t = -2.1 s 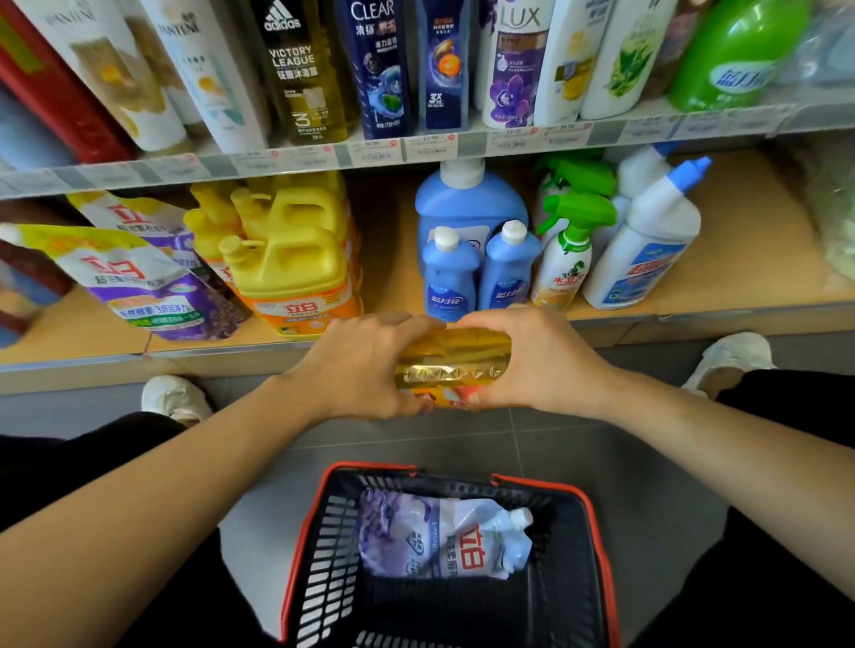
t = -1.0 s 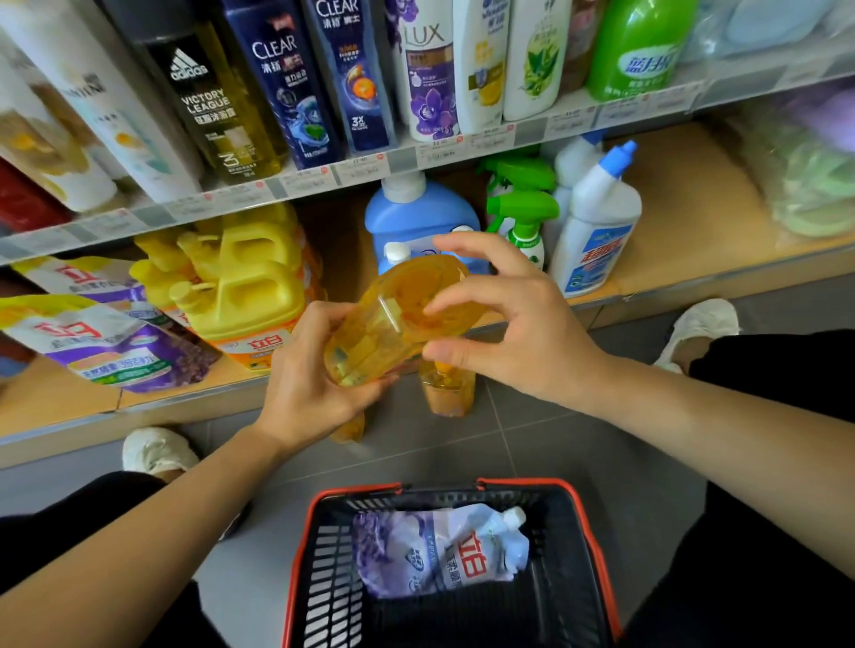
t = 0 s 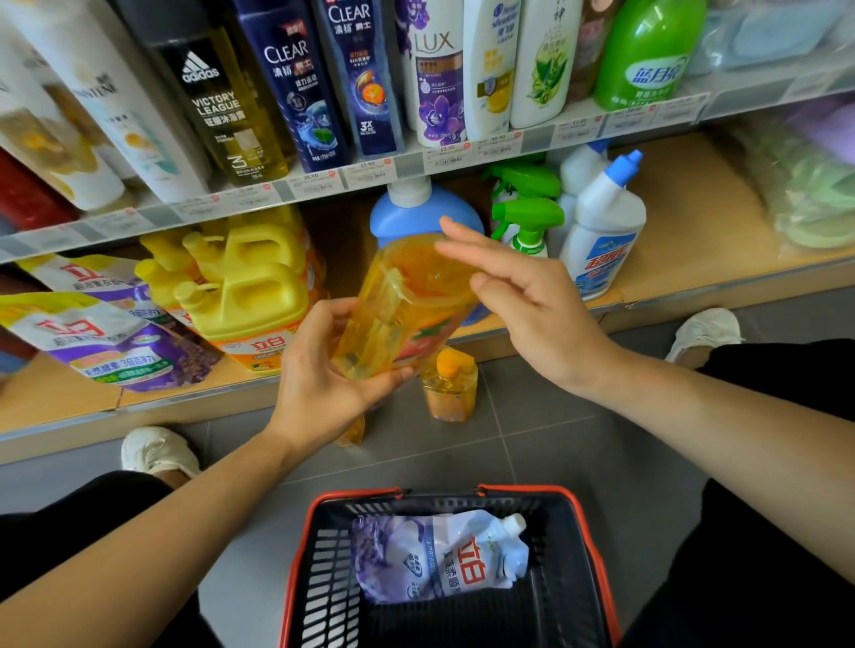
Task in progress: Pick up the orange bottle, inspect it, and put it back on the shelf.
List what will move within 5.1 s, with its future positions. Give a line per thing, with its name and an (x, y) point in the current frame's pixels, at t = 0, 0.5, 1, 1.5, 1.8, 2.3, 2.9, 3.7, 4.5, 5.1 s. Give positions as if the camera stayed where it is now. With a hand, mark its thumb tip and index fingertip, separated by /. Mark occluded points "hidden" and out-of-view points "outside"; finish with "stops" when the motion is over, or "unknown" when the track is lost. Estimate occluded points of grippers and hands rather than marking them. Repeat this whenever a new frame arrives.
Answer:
orange dish soap pump bottle: (405, 307) (377, 308) (350, 303) (315, 371) (303, 426) (205, 350) (255, 307) (265, 275) (281, 210) (281, 210)
orange dish soap pump bottle: (351, 430) (351, 430) (351, 430) (351, 430) (351, 430) (323, 411) (322, 422) (324, 358) (347, 309) (359, 309)
left hand: (410, 369)/(366, 308) (407, 360)/(358, 303) (381, 321)/(359, 303) (352, 326)/(373, 334) (355, 378)/(366, 385) (310, 393)/(291, 374) (317, 405)/(300, 395) (329, 339)/(319, 320) (342, 264)/(334, 252) (367, 322)/(349, 242)
right hand: (473, 283)/(438, 249) (463, 289)/(445, 266) (464, 380)/(453, 358) (412, 411)/(445, 410) (379, 315)/(399, 342) (335, 257)/(324, 273) (344, 269)/(340, 269) (330, 235)/(339, 239) (449, 374)/(431, 345) (465, 375)/(460, 365)

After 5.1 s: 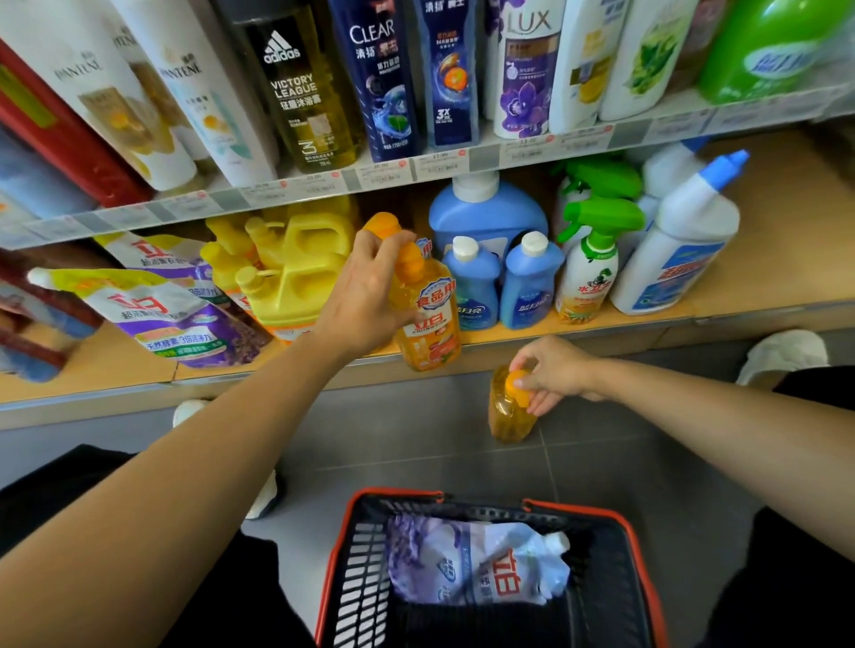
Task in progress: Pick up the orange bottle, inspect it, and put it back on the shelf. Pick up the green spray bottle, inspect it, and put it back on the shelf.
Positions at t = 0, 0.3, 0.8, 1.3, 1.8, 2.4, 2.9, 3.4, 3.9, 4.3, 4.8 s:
orange dish soap pump bottle: (425, 310) (424, 302) (415, 283) (396, 229) stops
orange dish soap pump bottle: (513, 404) (515, 419) (511, 419) (467, 374) (410, 306) (401, 284) (398, 286) (392, 290) (403, 287) (419, 295) (419, 295)
spray bottle with green trigger: (589, 265) (589, 265) (589, 265) (589, 265) (589, 265) (589, 265) (589, 265) (589, 265) (589, 265) (593, 264) (596, 316)
left hand: (422, 320)/(411, 236) (413, 309)/(406, 227) (398, 291)/(397, 215) (371, 277)/(354, 242) (420, 326)/(378, 278) (407, 304)/(368, 262) (393, 309)/(365, 274) (384, 301)/(370, 272) (398, 300)/(379, 283) (417, 291)/(403, 282) (538, 357)/(520, 307)
right hand: (517, 383)/(511, 370) (517, 395)/(515, 385) (509, 412)/(507, 398) (464, 343)/(478, 338) (391, 262)/(402, 250) (376, 246)/(390, 242) (406, 280)/(398, 221) (415, 301)/(412, 263) (482, 272)/(476, 251) (596, 249)/(594, 191) (622, 230)/(631, 230)

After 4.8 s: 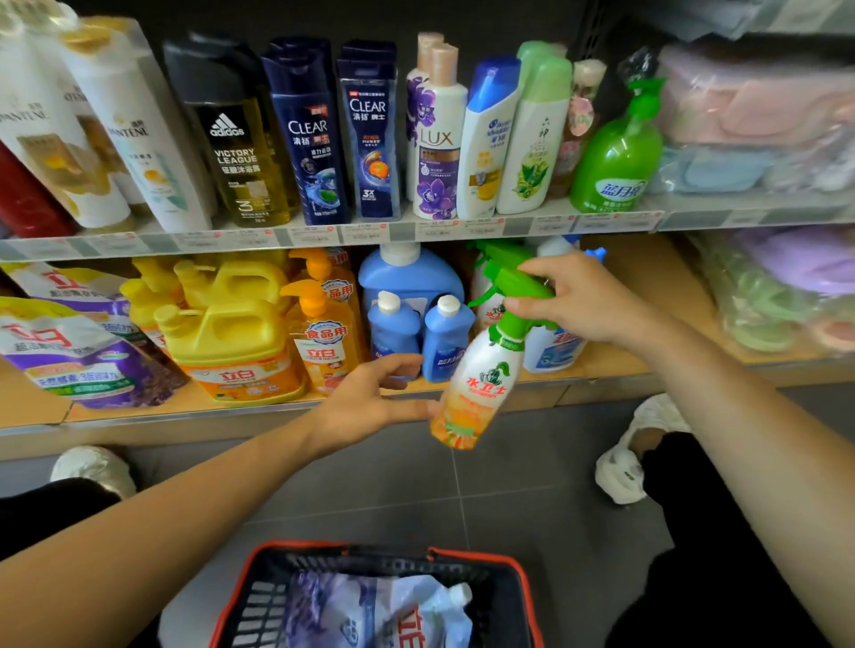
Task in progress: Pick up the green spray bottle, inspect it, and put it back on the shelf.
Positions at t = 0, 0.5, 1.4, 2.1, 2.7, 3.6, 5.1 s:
spray bottle with green trigger: (484, 370) (438, 374) (441, 345) (438, 347) (430, 364) (421, 378) (436, 342)
left hand: (438, 405)/(428, 360) (448, 407)/(447, 383) (452, 376)/(450, 361) (452, 388)/(440, 352) (364, 275)/(378, 253) (344, 280)/(352, 252) (432, 436)/(417, 374)
right hand: (504, 300)/(514, 301) (461, 312)/(455, 303) (441, 258)/(420, 271) (432, 270)/(436, 302) (421, 290)/(413, 289) (405, 296)/(394, 309) (453, 259)/(451, 290)

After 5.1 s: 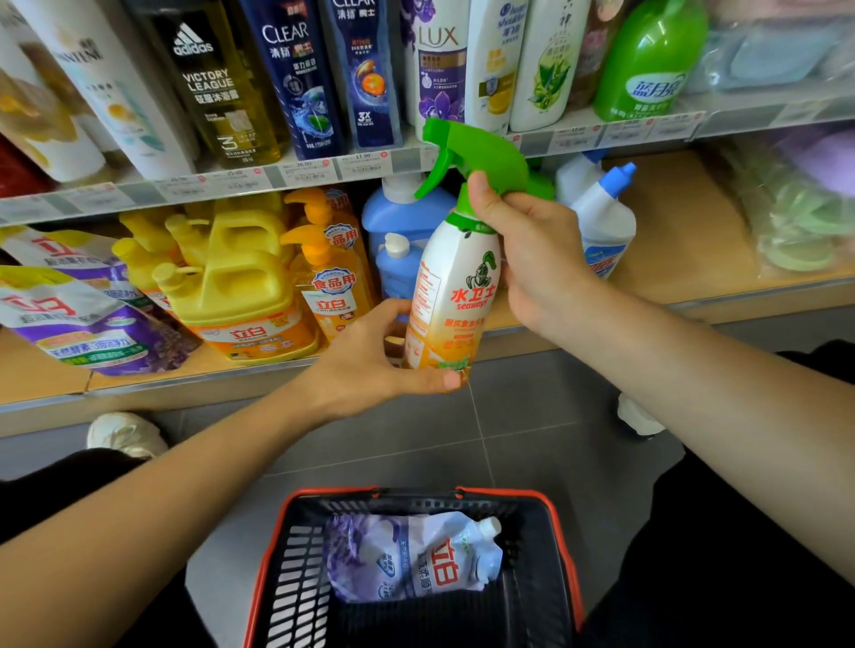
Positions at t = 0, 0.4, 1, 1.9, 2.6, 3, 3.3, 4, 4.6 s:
spray bottle with green trigger: (457, 274) (468, 259) (486, 268) (431, 305) (436, 320) (438, 313) (431, 309) (417, 306) (441, 297)
left hand: (456, 378)/(435, 317) (459, 354)/(454, 315) (472, 353)/(468, 318) (431, 316)/(403, 235) (408, 300)/(403, 251) (403, 284)/(398, 235) (387, 262)/(375, 229) (386, 298)/(416, 276) (405, 297)/(415, 270)
right hand: (467, 183)/(467, 219) (478, 162)/(462, 174) (488, 165)/(488, 189) (426, 354)/(421, 289) (418, 343)/(418, 279) (417, 333)/(419, 272) (425, 321)/(420, 274) (443, 291)/(448, 264) (450, 274)/(444, 253)

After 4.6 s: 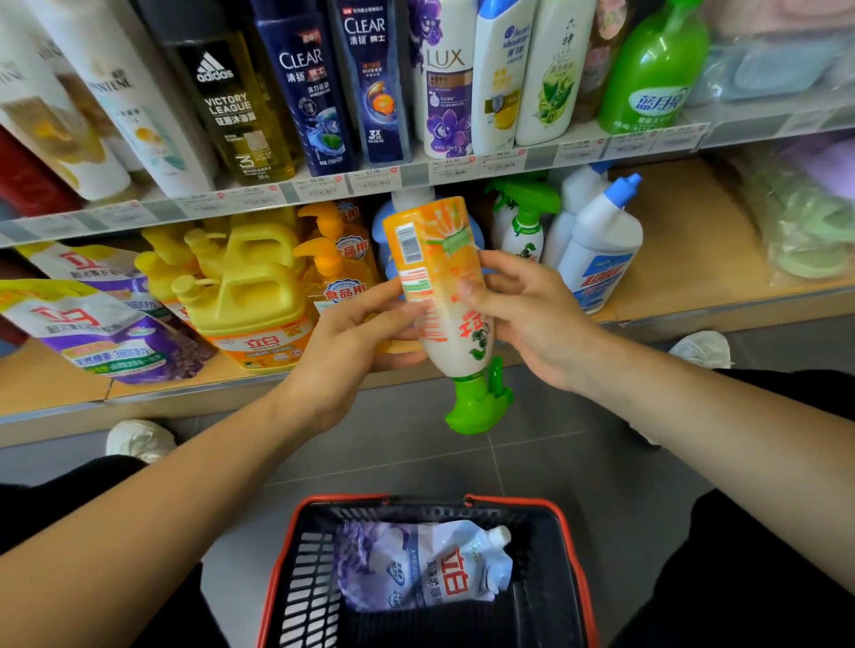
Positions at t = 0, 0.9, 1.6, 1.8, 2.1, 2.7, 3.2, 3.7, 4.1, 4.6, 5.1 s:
spray bottle with green trigger: (449, 307) (444, 300) (510, 301) (509, 318) (493, 321) (406, 390) (395, 401) (390, 422) stops
spray bottle with green trigger: (525, 230) (525, 230) (525, 230) (525, 230) (525, 230) (515, 247) (523, 252) (500, 320) (438, 330) (453, 348) (441, 347)
left hand: (414, 307)/(423, 281) (423, 335)/(418, 273) (421, 390)/(419, 375) (406, 348)/(414, 344) (420, 350)/(429, 336) (419, 357)/(408, 351) (408, 387)/(399, 372) (455, 365)/(443, 310) (461, 378)/(437, 308) (475, 397)/(447, 319) (472, 396)/(443, 318)
right hand: (458, 285)/(452, 264) (478, 247)/(457, 262) (529, 255)/(538, 228) (537, 279)/(543, 268) (530, 295)/(532, 285) (513, 248)/(534, 190) (531, 243)/(543, 232) (496, 278)/(496, 242) (462, 279)/(451, 237) (443, 277)/(461, 246) (445, 272)/(444, 254)

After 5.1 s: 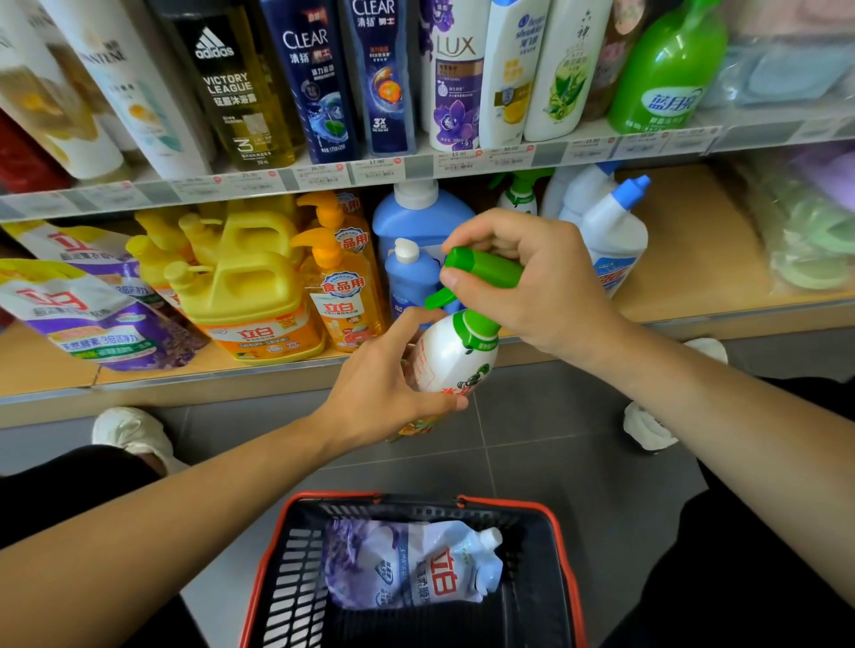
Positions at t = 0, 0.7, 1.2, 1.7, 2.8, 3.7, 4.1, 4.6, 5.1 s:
spray bottle with green trigger: (452, 350) hidden hidden hidden (431, 355) (406, 367) (389, 309) (406, 324) (388, 344)
left hand: (470, 397)/(443, 316) (475, 390)/(445, 312) (475, 391)/(438, 315) (472, 389)/(440, 314) (475, 371)/(468, 315) (465, 360)/(462, 316) (413, 303)/(418, 282) (403, 327)/(403, 352) (430, 379)/(417, 301)
right hand: (448, 269)/(448, 249) (466, 252)/(488, 235) (471, 242)/(495, 240) (459, 259)/(477, 229) (453, 264)/(452, 274) (462, 266)/(451, 275) (432, 390)/(435, 342) (468, 318)/(487, 253) (432, 347)/(430, 261)

